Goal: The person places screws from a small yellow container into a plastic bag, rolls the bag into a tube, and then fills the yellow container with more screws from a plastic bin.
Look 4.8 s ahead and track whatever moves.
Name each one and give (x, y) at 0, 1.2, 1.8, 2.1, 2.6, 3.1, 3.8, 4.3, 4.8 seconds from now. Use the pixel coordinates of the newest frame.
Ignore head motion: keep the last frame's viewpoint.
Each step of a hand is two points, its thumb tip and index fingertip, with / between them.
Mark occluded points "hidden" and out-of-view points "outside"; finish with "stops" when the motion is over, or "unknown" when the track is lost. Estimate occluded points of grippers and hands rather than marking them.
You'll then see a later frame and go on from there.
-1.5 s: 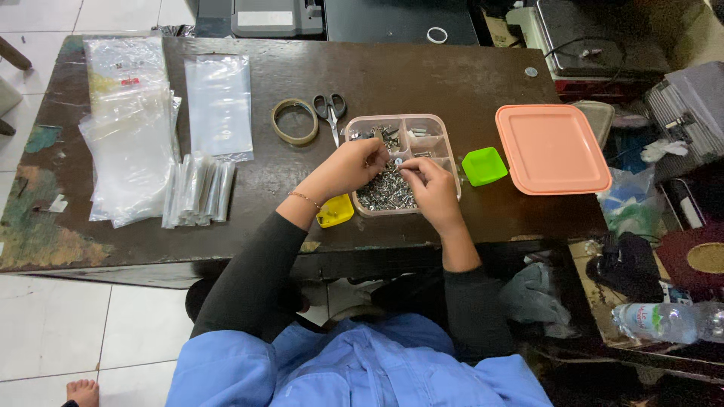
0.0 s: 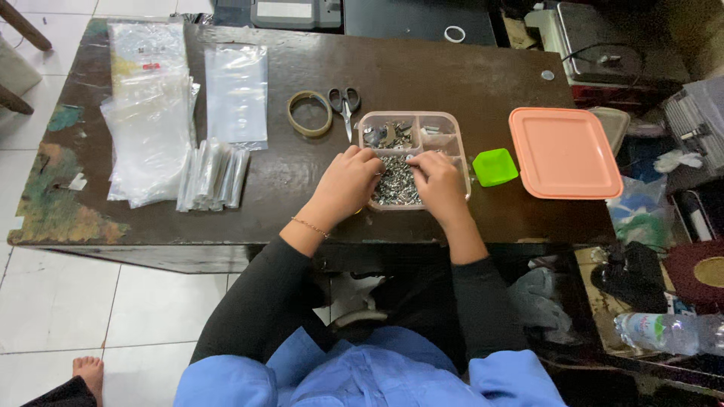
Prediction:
left hand: (375, 181)/(377, 174) (386, 171)/(386, 171) (385, 172)/(383, 168) (385, 172)/(383, 168) (376, 162)/(381, 162) (369, 156)/(374, 155) (383, 172)/(382, 168) stops
right hand: (413, 169)/(408, 166) (408, 173)/(406, 172) (400, 182)/(402, 179) (404, 180)/(405, 175) (403, 173)/(402, 172) (339, 203)/(342, 201) (402, 178)/(397, 177) stops

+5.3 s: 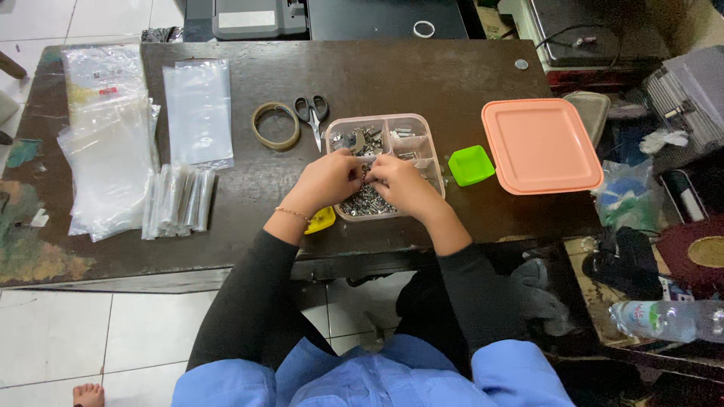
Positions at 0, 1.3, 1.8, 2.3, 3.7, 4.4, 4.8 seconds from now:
left hand: (357, 183)/(355, 179) (361, 183)/(362, 182) (357, 181)/(354, 178) (358, 172)/(356, 173) (363, 179)/(365, 176) (337, 174)/(335, 167) (301, 204)/(297, 197)
right hand: (374, 186)/(372, 184) (380, 173)/(377, 170) (384, 171)/(380, 166) (383, 168)/(379, 163) (385, 166)/(381, 163) (383, 170)/(382, 164) (347, 191)/(343, 188)

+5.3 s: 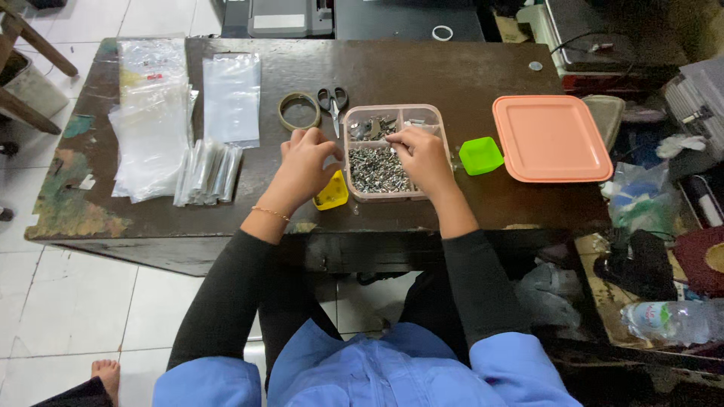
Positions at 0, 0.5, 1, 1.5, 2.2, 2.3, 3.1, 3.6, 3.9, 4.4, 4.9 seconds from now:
left hand: (338, 169)/(335, 163) (370, 161)/(373, 160) (359, 157)/(359, 157) (367, 169)/(367, 168) (373, 163)/(374, 158) (371, 163)/(374, 158) (346, 165)/(341, 158) (322, 185)/(322, 175) (368, 165)/(369, 161) (380, 157)/(376, 158) (371, 167)/(373, 163)
right hand: (392, 145)/(385, 142) (388, 162)/(385, 158) (387, 167)/(386, 162) (387, 163)/(387, 159) (391, 149)/(391, 145) stops

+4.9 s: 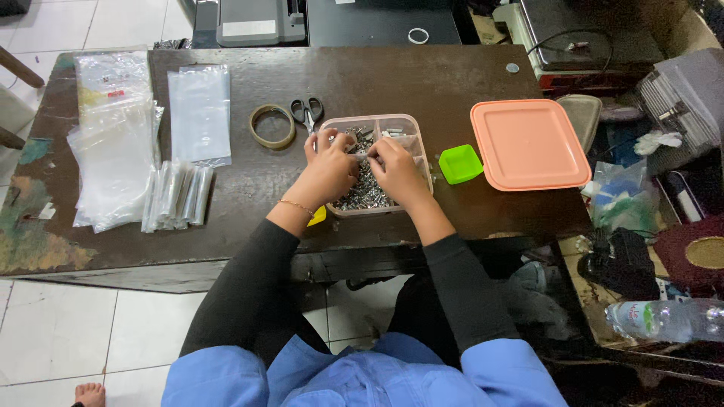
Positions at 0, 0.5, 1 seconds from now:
left hand: (351, 180)/(352, 176) (354, 165)/(349, 156) (355, 184)/(355, 170)

